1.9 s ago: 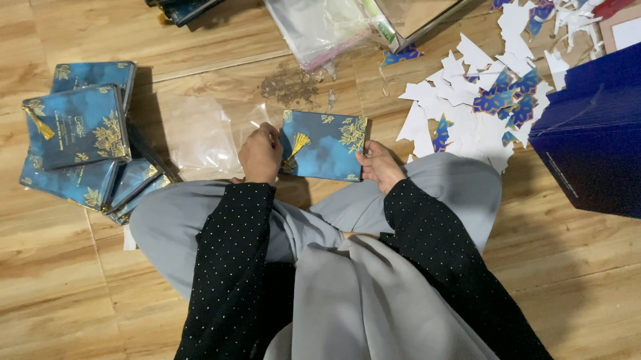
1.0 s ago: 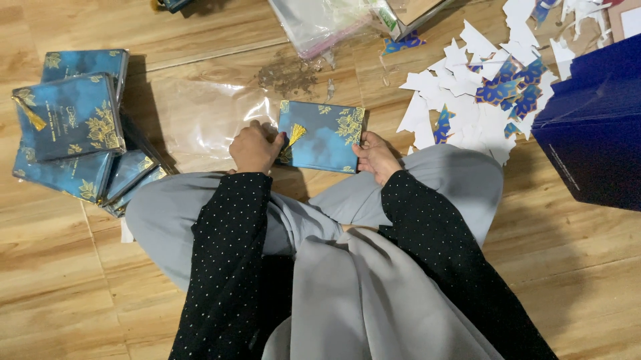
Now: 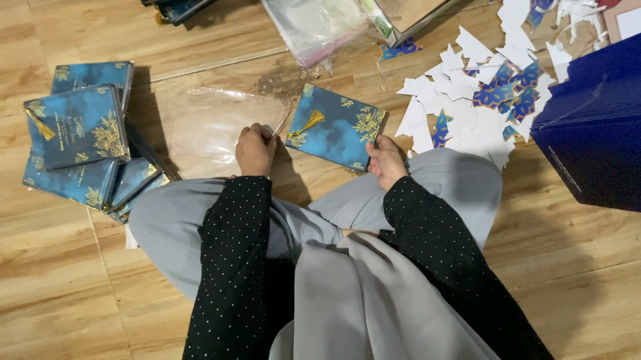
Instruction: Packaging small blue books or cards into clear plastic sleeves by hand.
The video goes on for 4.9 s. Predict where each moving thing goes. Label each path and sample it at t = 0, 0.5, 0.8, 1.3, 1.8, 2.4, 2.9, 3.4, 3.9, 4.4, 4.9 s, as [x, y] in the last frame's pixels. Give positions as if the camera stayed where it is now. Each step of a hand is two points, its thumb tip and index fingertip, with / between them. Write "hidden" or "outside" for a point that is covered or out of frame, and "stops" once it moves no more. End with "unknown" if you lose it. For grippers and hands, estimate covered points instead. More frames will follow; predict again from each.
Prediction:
small blue book with gold tassel: [335, 127] [336, 126] [334, 128] [332, 132] [326, 145] [325, 152] [327, 149] [325, 150] [330, 136] [327, 136] [324, 136]
clear plastic sleeve: [224, 125] [220, 130] [220, 136] [224, 153] [224, 143] [215, 134] [219, 117] [219, 118] [232, 118] stops
left hand: [274, 139]/[265, 139] [271, 150]/[270, 145] [284, 160]/[277, 155] [283, 148]/[277, 152] [271, 157]/[277, 150] [267, 132]/[263, 134] [272, 140]/[270, 137] [272, 130]/[266, 130] [285, 140]/[280, 138] [278, 150]/[279, 141] [275, 154]/[275, 140]

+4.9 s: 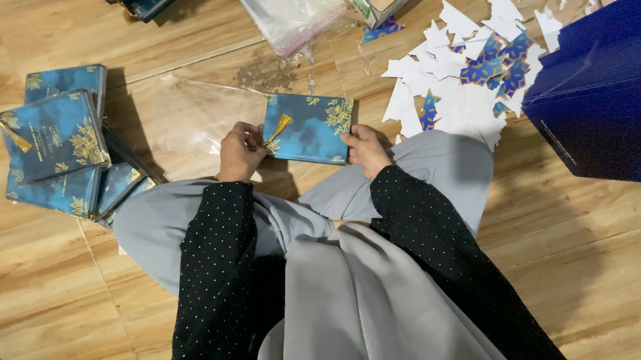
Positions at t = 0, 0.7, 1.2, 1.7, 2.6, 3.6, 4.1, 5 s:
small blue book with gold tassel: [307, 128] [309, 125] [307, 126] [307, 121] [308, 121] [306, 120] [302, 123] [293, 116]
clear plastic sleeve: [209, 115] [214, 95] [214, 87] [213, 83] [216, 80] [218, 75] [227, 66] [231, 57]
left hand: [258, 150]/[257, 135] [255, 140]/[253, 124] [250, 140]/[251, 126] [250, 134]/[249, 122] [227, 133]/[227, 133] [266, 140]/[253, 127] [237, 124]/[239, 128] [258, 123]/[238, 121]
right hand: [338, 134]/[341, 132] [339, 135]/[342, 129] [337, 137]/[339, 131] [337, 136]/[339, 129] [337, 135]/[341, 131] [327, 140]/[336, 138] [323, 147]/[331, 151] [329, 113]/[358, 86]

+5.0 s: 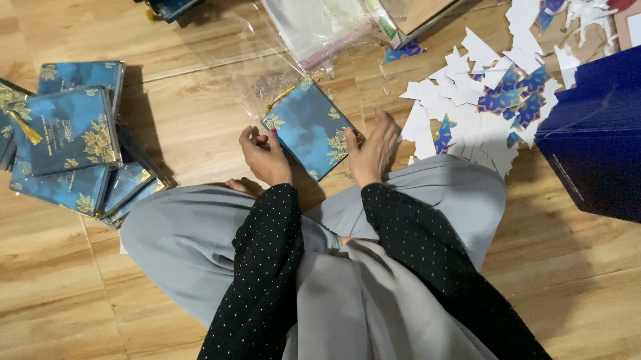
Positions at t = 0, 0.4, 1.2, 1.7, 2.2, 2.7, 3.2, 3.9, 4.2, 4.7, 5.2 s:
small blue book with gold tassel: [309, 130] [302, 127] [309, 162] [314, 164] [315, 166] [316, 166] [326, 166] [340, 154] [332, 160] [331, 164] [325, 178]
clear plastic sleeve: [252, 66] [250, 51] [284, 74] [293, 75] [300, 89] [308, 114] [320, 150] [337, 162] [331, 172] [331, 176] [325, 187]
left hand: [272, 133]/[252, 129] [278, 133]/[257, 121] [279, 153]/[269, 143] [272, 139]/[273, 143] [286, 145]/[285, 149] [294, 160]/[290, 164] [294, 157]/[296, 159] [305, 185]/[298, 162] [312, 188]/[306, 173] [307, 184]/[301, 171] [299, 188]/[293, 177]
right hand: [346, 130]/[378, 107] [318, 97]/[327, 57] [330, 124]/[334, 126] [341, 122]/[339, 120] [339, 139]/[344, 139] [337, 160]/[344, 158] [371, 142]/[369, 143] [363, 168]/[366, 156] [349, 171]/[354, 166] [347, 168]/[369, 173] [354, 175]/[364, 161]

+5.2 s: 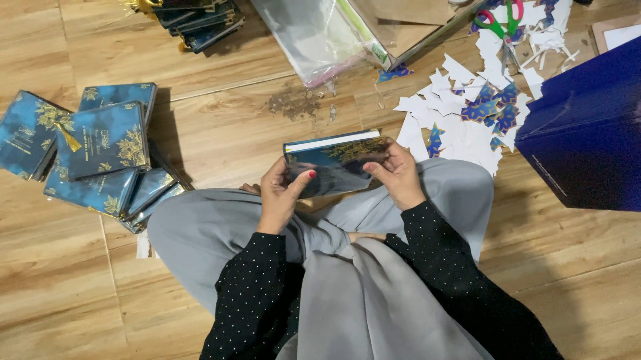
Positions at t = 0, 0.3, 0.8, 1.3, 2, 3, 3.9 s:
small blue book with gold tassel: [335, 164] [337, 167] [334, 177] [344, 182] [331, 154] [302, 143] [301, 142]
clear plastic sleeve: [335, 172] [337, 173] [334, 181] [344, 184] [331, 157] [308, 132] [300, 135]
left hand: [314, 171]/[309, 163] [310, 167]/[311, 159] [302, 177]/[305, 169] [325, 180]/[320, 172] [306, 153]/[302, 153] [286, 132]/[281, 131] [284, 140]/[276, 126]
right hand: [360, 163]/[368, 150] [378, 153]/[386, 155] [375, 166]/[385, 170] [387, 162]/[395, 166] [362, 136]/[371, 138] [331, 89]/[336, 80] [327, 122]/[329, 104]

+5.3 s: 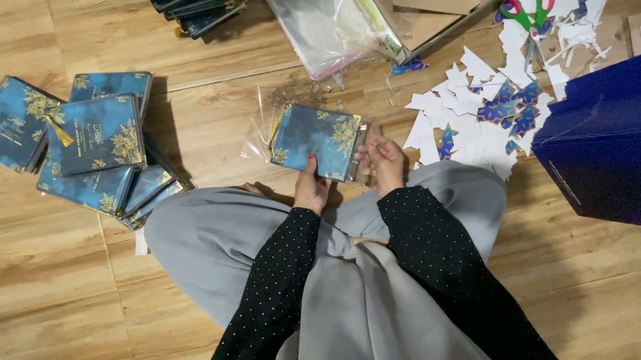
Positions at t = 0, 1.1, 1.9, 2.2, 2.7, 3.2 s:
small blue book with gold tassel: [316, 141] [343, 141] [362, 136] stops
clear plastic sleeve: [309, 137] [277, 142] [29, 14] [142, 37] stops
clear plastic sleeve: hidden hidden hidden hidden [314, 2] [301, 14]
left hand: [313, 153]/[314, 156] [271, 133]/[275, 126] outside/[1, 44] [300, 49]/[286, 37] [371, 50]/[362, 7] [329, 51]/[334, 33]
right hand: [372, 145]/[371, 137] [385, 134]/[387, 132] [403, 143]/[400, 139] [403, 143]/[400, 147] [390, 131]/[391, 131] [399, 132]/[405, 138]

